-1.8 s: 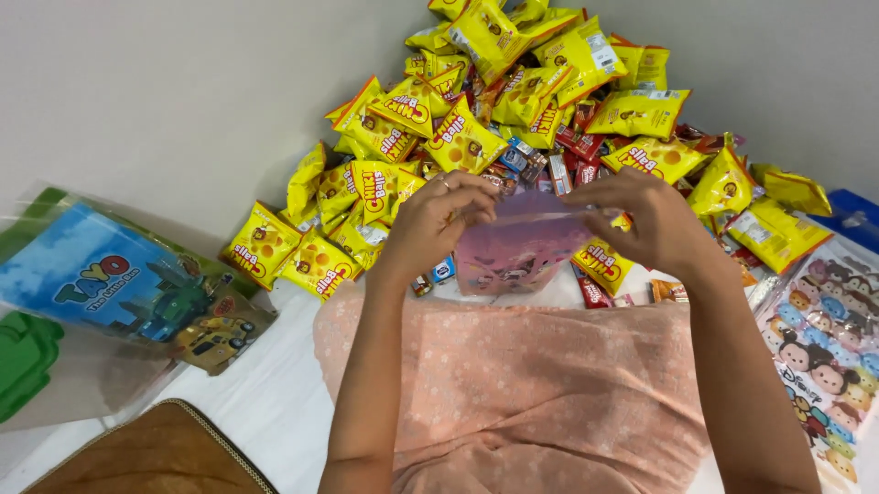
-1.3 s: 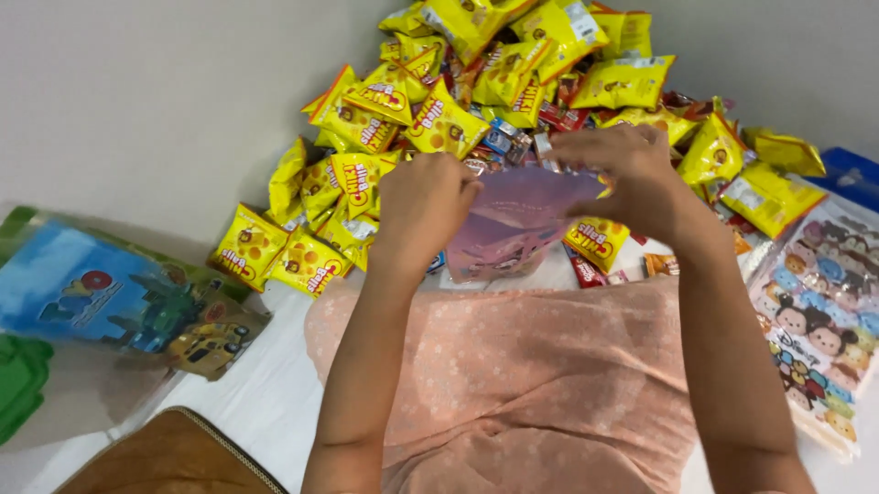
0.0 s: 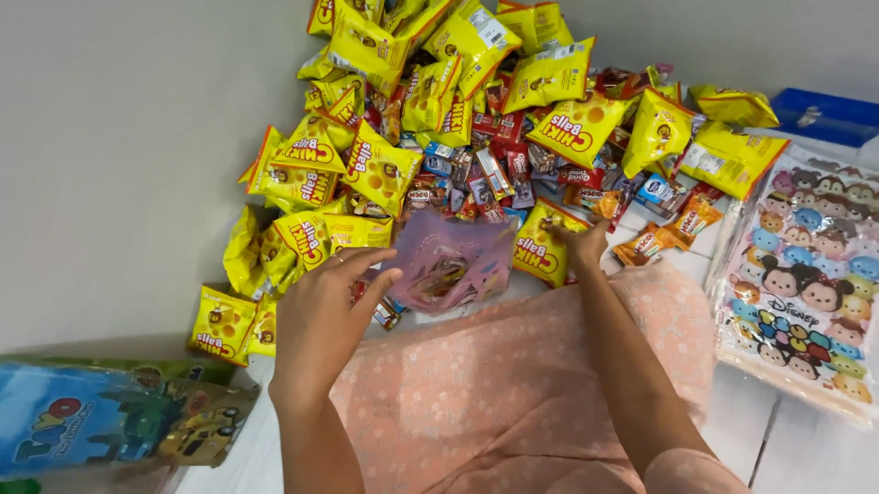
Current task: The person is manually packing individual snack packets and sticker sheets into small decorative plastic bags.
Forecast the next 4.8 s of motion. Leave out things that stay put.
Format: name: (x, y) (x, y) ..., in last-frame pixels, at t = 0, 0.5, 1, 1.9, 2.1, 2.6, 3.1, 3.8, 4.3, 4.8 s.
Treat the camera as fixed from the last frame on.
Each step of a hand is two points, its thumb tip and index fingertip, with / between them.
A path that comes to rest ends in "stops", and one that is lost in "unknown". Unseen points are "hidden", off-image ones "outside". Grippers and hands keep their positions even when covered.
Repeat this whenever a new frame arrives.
purple-pink cartoon gift bag: (453, 263) (453, 263) (453, 263) (447, 256) (451, 264) (456, 252) (411, 240) (184, 348) (169, 393) (150, 418)
yellow Chiki Balls packet: (548, 243) (616, 135) (422, 131) (302, 224) (368, 250) hidden hidden hidden hidden hidden
left hand: (395, 269)/(394, 257) (382, 247)/(380, 223) (395, 237)/(364, 186) (229, 203)/(225, 185) (312, 215)/(327, 203) (407, 293)/(383, 256) (301, 238)/(288, 210) outside outside (151, 356)/(128, 345)
right hand: (539, 229)/(586, 222) (677, 148)/(693, 144) (559, 145)/(546, 143) (473, 231)/(463, 220) (482, 224)/(477, 215) (490, 204)/(487, 196) (521, 194)/(532, 169) (514, 281)/(512, 271) (526, 278)/(527, 271) (517, 282)/(519, 272)

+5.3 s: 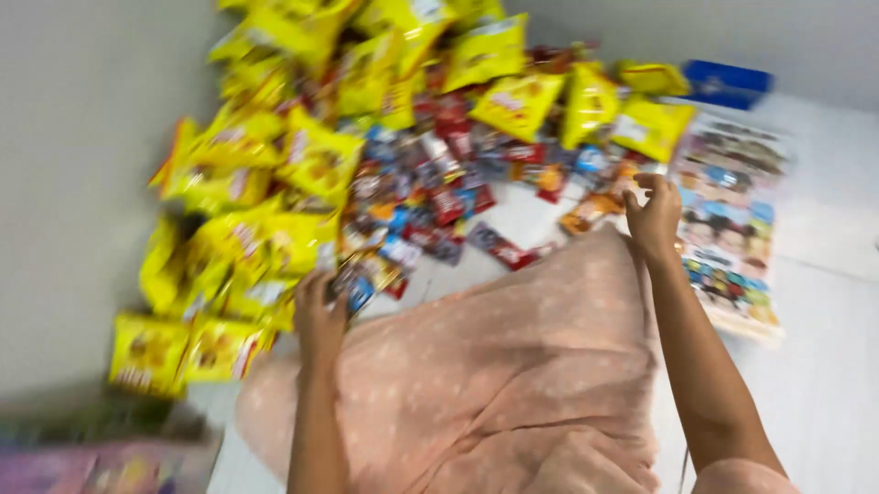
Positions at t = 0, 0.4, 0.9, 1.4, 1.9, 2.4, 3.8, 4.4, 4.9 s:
Disney Tsum Tsum gift bag: (722, 220) (722, 220) (734, 214) (715, 162) (685, 94) (366, 222) (442, 227) (405, 247) (414, 252)
left hand: (345, 294)/(333, 273) (350, 300)/(344, 285) (350, 299)/(341, 286) (350, 300)/(344, 288) (352, 299)/(350, 287) (355, 300)/(306, 267) (407, 287)/(386, 276) (385, 284)/(338, 265) (400, 300)/(378, 279)
right hand: (626, 192)/(638, 179) (659, 224)/(676, 215) (667, 223)/(672, 222) (698, 203)/(707, 213) (657, 162)/(667, 138) (419, 240)/(422, 256) (473, 257)/(477, 255) (461, 238)/(465, 237) (464, 285)/(475, 271)

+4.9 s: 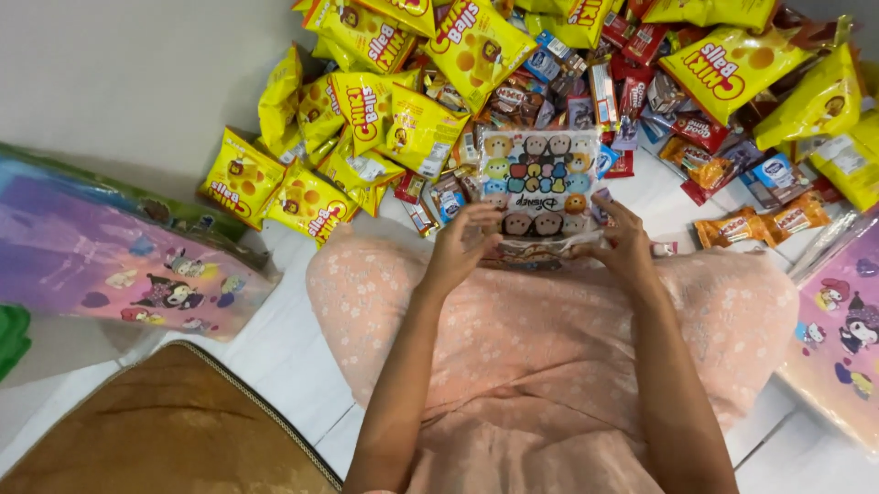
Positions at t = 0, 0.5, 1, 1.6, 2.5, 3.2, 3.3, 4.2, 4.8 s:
Disney Tsum Tsum gift bag: (538, 195) (539, 199) (525, 199) (544, 171) (552, 178) (556, 173) (554, 175) (552, 171) (552, 168)
small blue and brown snack packet: (449, 200) (449, 200) (449, 200) (449, 200) (449, 200) (459, 185) (480, 193) (507, 245) (507, 245)
small gold snack packet: (474, 192) (474, 192) (474, 192) (474, 192) (474, 192) (474, 192) (474, 192) (474, 192) (449, 190)
left hand: (506, 238)/(494, 206) (501, 251)/(509, 245) (493, 260)/(507, 261) (492, 254)/(511, 235) (502, 224)/(500, 199) (429, 176)/(451, 156) (498, 202)/(467, 171) (473, 206)/(478, 203) (465, 211)/(441, 187)
right hand: (567, 251)/(583, 243) (573, 250)/(584, 239) (579, 235)/(580, 226) (595, 232)/(592, 224) (572, 254)/(567, 237) (563, 254)/(561, 229) stops

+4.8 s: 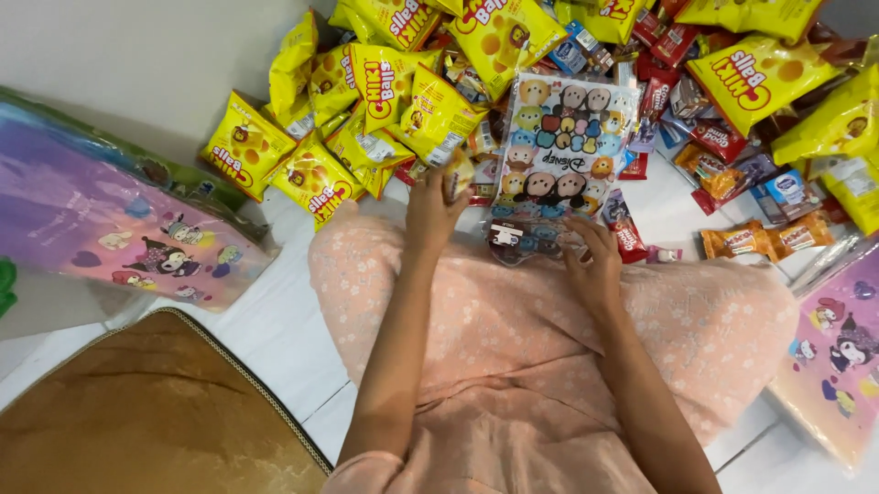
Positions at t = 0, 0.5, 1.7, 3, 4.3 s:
small gold snack packet: (457, 176) hidden (540, 237) hidden hidden
small red snack packet: (482, 195) (482, 195) (485, 201) (536, 254) (536, 254)
small orange-brown snack packet: (481, 140) (481, 140) (481, 140) (481, 140) (562, 256)
left hand: (471, 198)/(450, 171) (540, 239)/(545, 237) (483, 227)/(466, 188) (469, 185)/(481, 169) (545, 281)/(548, 243)
right hand: (568, 248)/(566, 222) (569, 249)/(570, 218) (564, 242)/(568, 216) (554, 245)/(562, 218) (575, 253)/(585, 227)

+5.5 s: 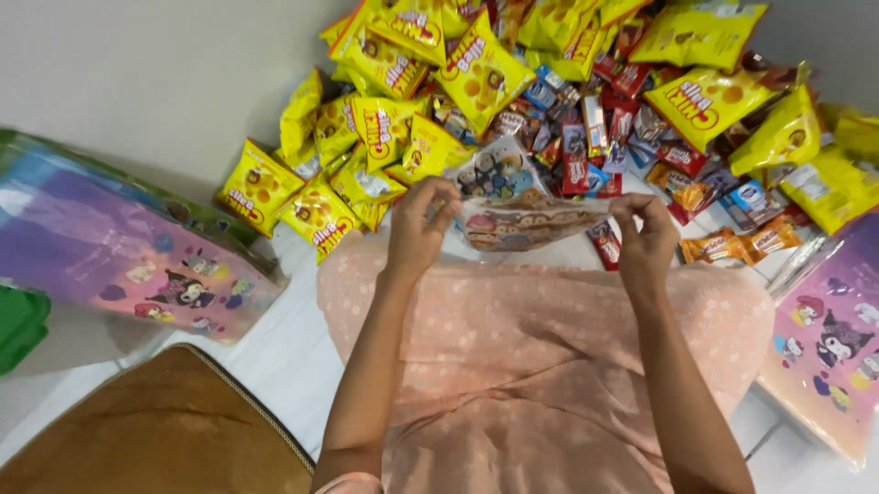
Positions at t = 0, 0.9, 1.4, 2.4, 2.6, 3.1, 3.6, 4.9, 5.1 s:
Disney Tsum Tsum gift bag: (519, 203) (523, 205) (545, 171) (517, 122) (510, 120) (489, 130) (503, 148) (475, 150) (455, 150)
left hand: (466, 200)/(460, 196) (411, 134)/(384, 135) (505, 261)/(490, 239) (479, 207)/(482, 200) (490, 210)/(478, 200) (483, 212)/(481, 212) (493, 220)/(495, 228) (426, 217)/(437, 201) (437, 223)/(438, 199)
right hand: (616, 204)/(615, 206) (647, 111)/(661, 107) (529, 267)/(540, 231) (528, 225)/(539, 206) (535, 226)/(546, 204) (542, 211)/(544, 207) (539, 209)/(544, 217) (567, 225)/(549, 226) (561, 244)/(540, 230)

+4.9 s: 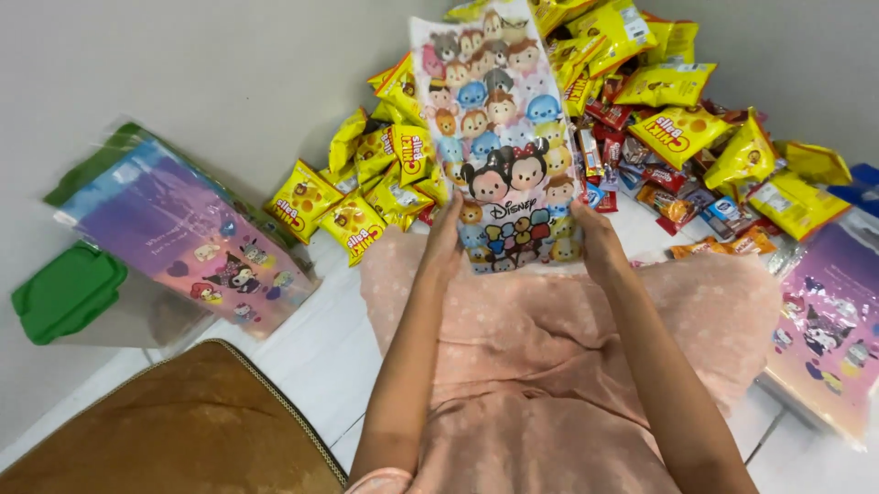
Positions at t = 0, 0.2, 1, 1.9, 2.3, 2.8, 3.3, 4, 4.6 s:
Disney Tsum Tsum gift bag: (500, 141) (487, 134) (502, 128) (536, 155) (532, 160) (521, 156) (534, 164) (521, 176) (530, 167)
left hand: (463, 185)/(467, 187) (474, 185)/(469, 180) (461, 171)/(470, 169) (525, 202)/(511, 199) (512, 219)/(496, 194) (512, 195)/(487, 201) (504, 207)/(493, 208) (506, 213)/(482, 231) (490, 126)/(491, 118)
right hand: (573, 203)/(558, 209) (570, 207)/(552, 204) (576, 180)/(563, 188) (549, 204)/(550, 208) (550, 201)/(543, 208) (549, 251)/(552, 234) (550, 245)/(554, 235) (553, 232)/(555, 227) (572, 144)/(584, 121)

